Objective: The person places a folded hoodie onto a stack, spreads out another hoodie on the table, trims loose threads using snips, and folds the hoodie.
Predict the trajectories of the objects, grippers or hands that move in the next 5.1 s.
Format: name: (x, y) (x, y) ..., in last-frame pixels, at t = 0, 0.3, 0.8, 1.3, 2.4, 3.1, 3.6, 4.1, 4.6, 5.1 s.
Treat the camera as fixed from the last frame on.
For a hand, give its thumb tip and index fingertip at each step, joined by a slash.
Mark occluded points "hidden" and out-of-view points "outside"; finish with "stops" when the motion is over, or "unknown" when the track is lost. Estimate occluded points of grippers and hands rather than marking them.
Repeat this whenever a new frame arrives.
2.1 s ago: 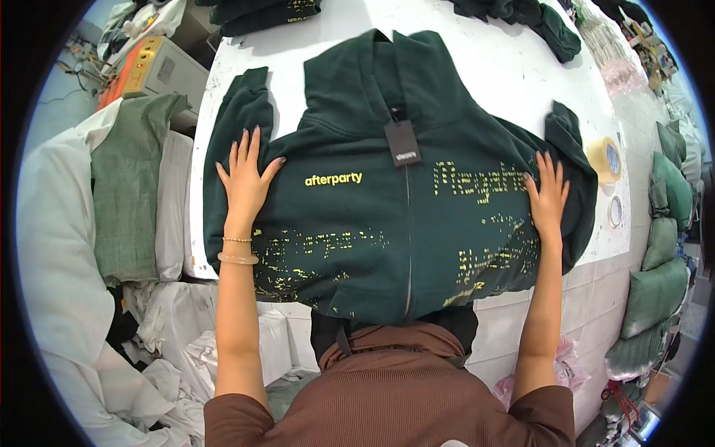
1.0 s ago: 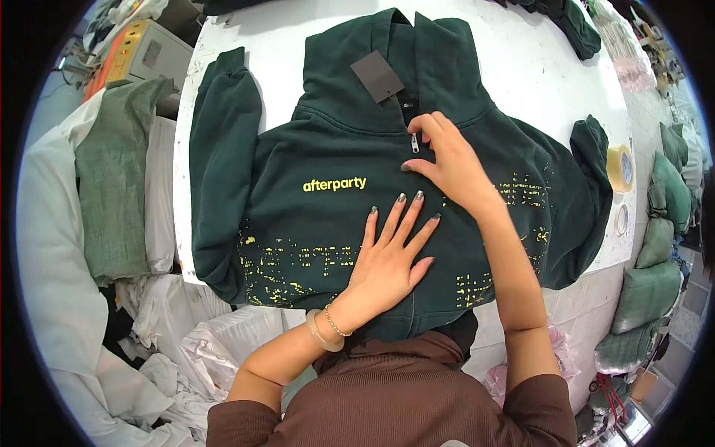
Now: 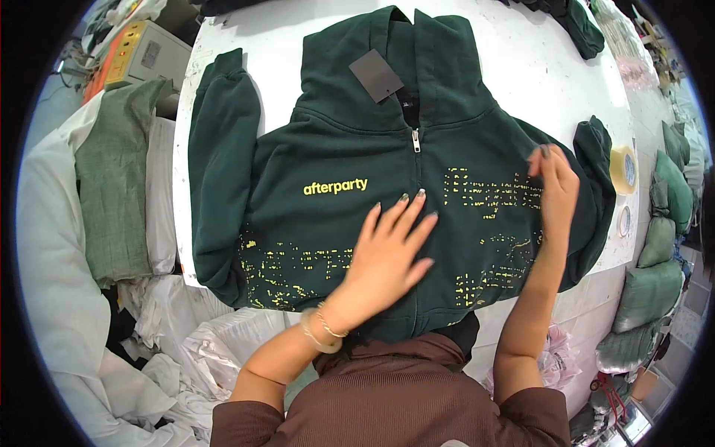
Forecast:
dark green zip hoodie with yellow print: (402, 184) (413, 192) (419, 197) (409, 197) (407, 195) (410, 207) (410, 207) (410, 207) (413, 208) (363, 165)
red thread snips: hidden hidden hidden (635, 196) (446, 117) (581, 125) (608, 249) (608, 246) stops
left hand: (425, 253)/(433, 209) (378, 113)/(390, 98) (392, 127)/(397, 121) (406, 115)/(421, 89) (414, 111)/(429, 67) (366, 86)/(377, 34) unknown
right hand: (549, 151)/(539, 170) (611, 218)/(609, 221) (602, 218)/(608, 211) (633, 203)/(632, 192) (448, 127)/(449, 109) (569, 134)/(574, 115) (607, 247)/(609, 246) unknown

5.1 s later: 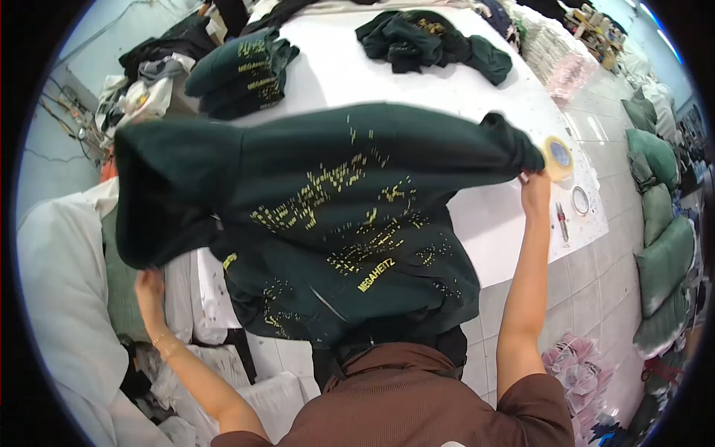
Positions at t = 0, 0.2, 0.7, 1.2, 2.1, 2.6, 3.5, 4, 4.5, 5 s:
dark green zip hoodie with yellow print: (330, 218) (338, 254) (325, 255) (344, 253) (346, 266) (350, 265) (326, 163) (357, 242) (358, 241) (308, 217)
left hand: (150, 274)/(148, 267) (168, 316)/(168, 317) (352, 190)/(352, 180) (356, 213)/(354, 201) (368, 223)/(362, 205) (371, 221)/(370, 204) (149, 50)/(165, 35) (235, 257)/(239, 247) (235, 259)/(241, 253) (111, 183)/(118, 169)
right hand: (527, 168)/(529, 153) (508, 190)/(504, 177) (502, 196)/(502, 182) (399, 211)/(394, 208) (389, 216)/(395, 208) (387, 217)/(395, 201) (615, 155)/(611, 141) (499, 202)/(504, 195) (502, 192)/(500, 197) (619, 88)/(611, 74)

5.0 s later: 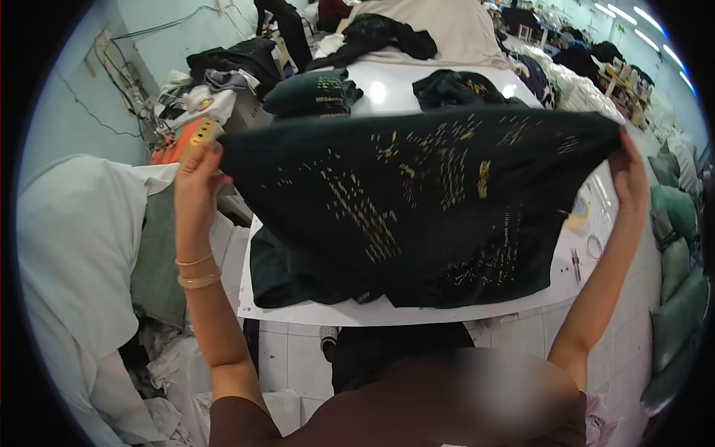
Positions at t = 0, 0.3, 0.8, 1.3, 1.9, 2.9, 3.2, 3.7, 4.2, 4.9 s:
dark green zip hoodie with yellow print: (402, 201) (397, 163) (401, 224) (404, 274) (407, 278) (403, 277) (396, 280) (397, 273) (393, 151) (407, 191)
left hand: (217, 151)/(223, 143) (60, 118)/(65, 105) (171, 53)/(179, 49) (372, 254)/(359, 227) (291, 243)/(291, 246) (274, 242)/(280, 241) (276, 248)/(281, 247) (259, 237)/(263, 236) (174, 22)/(184, 20) (281, 248)/(284, 245)

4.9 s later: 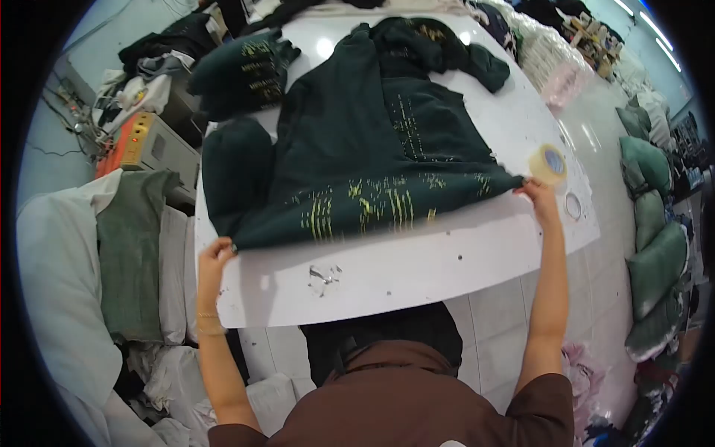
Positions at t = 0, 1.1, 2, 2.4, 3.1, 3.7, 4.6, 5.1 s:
dark green zip hoodie with yellow print: (357, 156) (359, 206) (322, 212) (325, 203) (336, 193) (340, 224) (380, 207) (386, 201)
left hand: (226, 248)/(228, 243) (258, 288)/(250, 281) (277, 267)/(251, 244) (277, 267)/(250, 244) (279, 273)/(248, 246) (268, 289)/(250, 247) (409, 161)/(406, 155) (465, 227)/(469, 205)
right hand: (529, 179)/(523, 181) (510, 212)/(516, 208) (330, 91)/(317, 87) (361, 75)/(351, 65) (392, 62)/(381, 57) (525, 240)/(517, 206) (534, 196)/(532, 184) (543, 204)/(542, 204)

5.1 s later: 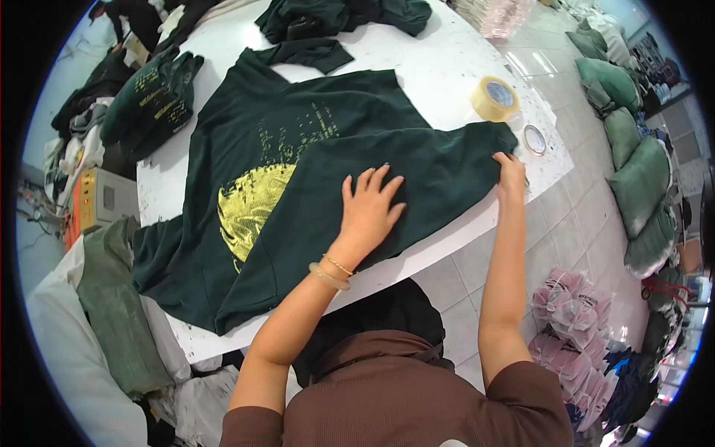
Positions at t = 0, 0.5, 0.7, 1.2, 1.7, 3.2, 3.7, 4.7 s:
dark green zip hoodie with yellow print: (313, 190) (312, 182) (305, 182) (291, 183) (292, 194) (281, 211) (290, 207) (286, 183)
left hand: (400, 201)/(398, 174) (449, 105)/(453, 110) (429, 95)/(431, 96) (371, 153)/(379, 161) (320, 196)/(365, 190) (335, 151)/(330, 146) (339, 146)/(333, 140) (165, 137)/(166, 128)
right hand: (496, 149)/(496, 147) (489, 153)/(488, 139) (501, 149)/(497, 152) (495, 183)/(492, 180) (416, 237)/(409, 239) (381, 252)/(355, 239) (376, 253)/(351, 245) (393, 69)/(385, 59)

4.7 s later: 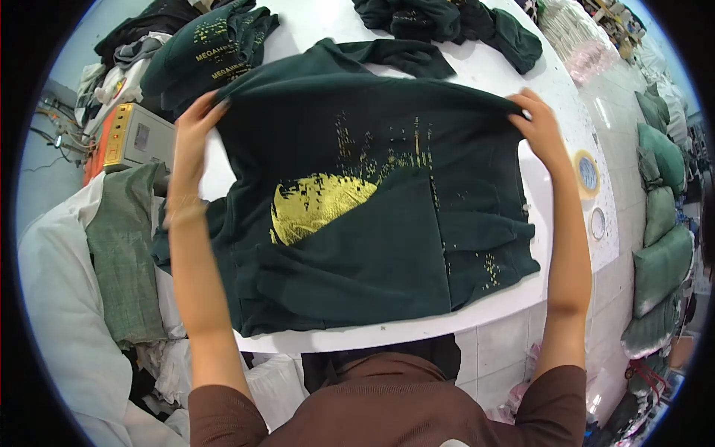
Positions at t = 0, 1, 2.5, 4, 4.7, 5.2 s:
dark green zip hoodie with yellow print: (363, 207) (383, 286) (313, 252) (329, 241) (316, 277) (350, 247)
left hand: (225, 111)/(227, 98) (234, 371)/(209, 332) (223, 180)/(222, 175) (220, 194)/(238, 196) (226, 187)/(238, 195) (248, 184)/(244, 184)
right hand: (512, 121)/(507, 105) (536, 235)/(538, 231) (447, 221)/(453, 209) (314, 376)/(304, 352) (485, 319)/(513, 323) (581, 205)/(580, 194)

